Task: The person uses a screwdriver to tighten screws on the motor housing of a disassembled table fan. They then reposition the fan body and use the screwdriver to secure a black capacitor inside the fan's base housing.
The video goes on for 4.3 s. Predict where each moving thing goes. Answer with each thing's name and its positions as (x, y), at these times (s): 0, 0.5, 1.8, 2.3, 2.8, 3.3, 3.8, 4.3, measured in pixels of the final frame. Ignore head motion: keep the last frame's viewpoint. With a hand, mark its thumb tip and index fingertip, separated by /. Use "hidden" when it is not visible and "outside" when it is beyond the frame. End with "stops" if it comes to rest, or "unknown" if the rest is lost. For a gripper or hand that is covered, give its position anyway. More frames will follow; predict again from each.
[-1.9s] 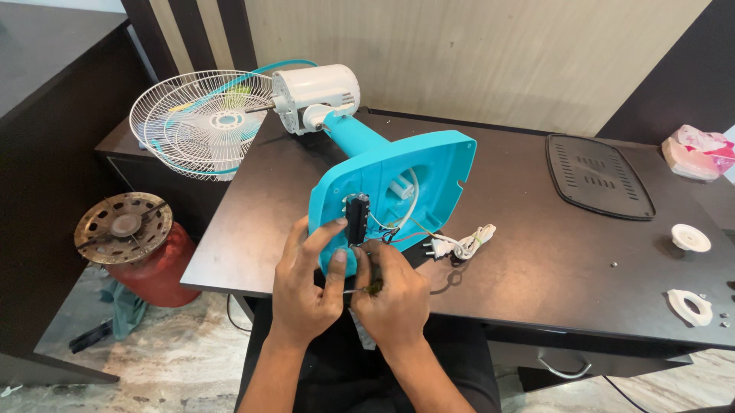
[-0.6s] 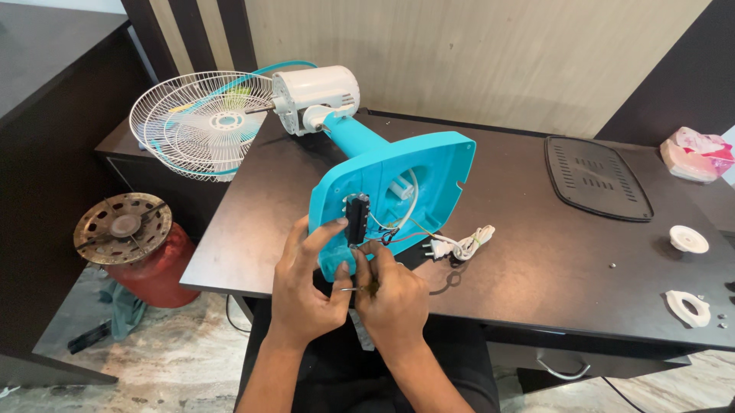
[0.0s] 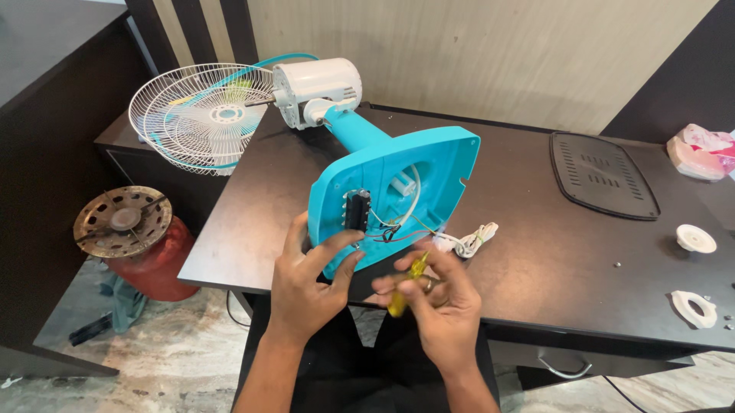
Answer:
yellow-handled screwdriver: (410, 281) (419, 294) (398, 300) (397, 300) (404, 298) (403, 286) (403, 286) (397, 290)
right hand: (405, 282)/(418, 239) (384, 311)/(406, 264) (380, 296)/(375, 281) (382, 297)/(375, 280) (384, 292)/(398, 283) (388, 284)/(402, 276) (391, 284)/(401, 276) (385, 277)/(395, 268)

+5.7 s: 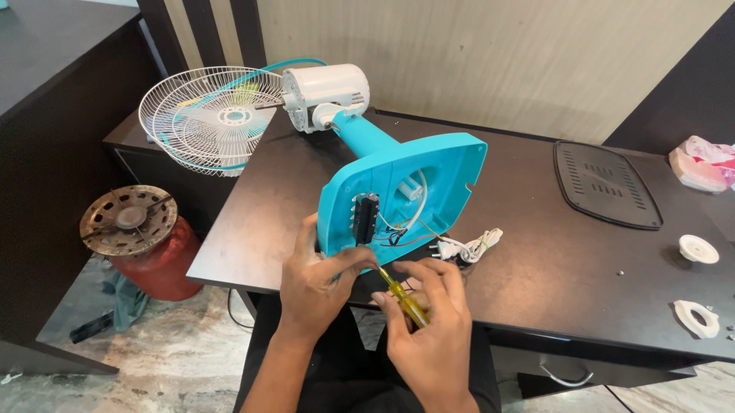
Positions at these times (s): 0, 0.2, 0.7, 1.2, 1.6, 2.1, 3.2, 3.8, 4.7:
right hand: (382, 297)/(400, 271) (402, 304)/(414, 278) (409, 306)/(431, 304) (407, 312)/(424, 288) (394, 319)/(410, 313) (402, 312)/(421, 290) (407, 300)/(422, 280) (399, 297)/(412, 279) (408, 299)/(415, 284)

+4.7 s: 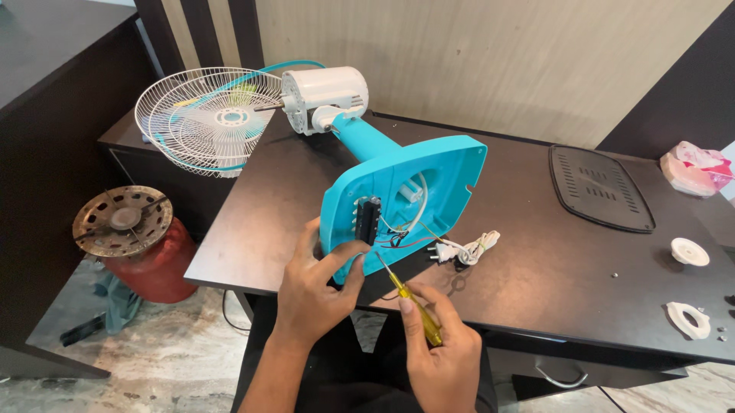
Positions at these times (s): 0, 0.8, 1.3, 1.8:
right hand: (405, 300)/(412, 285) (394, 301)/(401, 279) (391, 301)/(398, 278) (392, 304)/(411, 286)

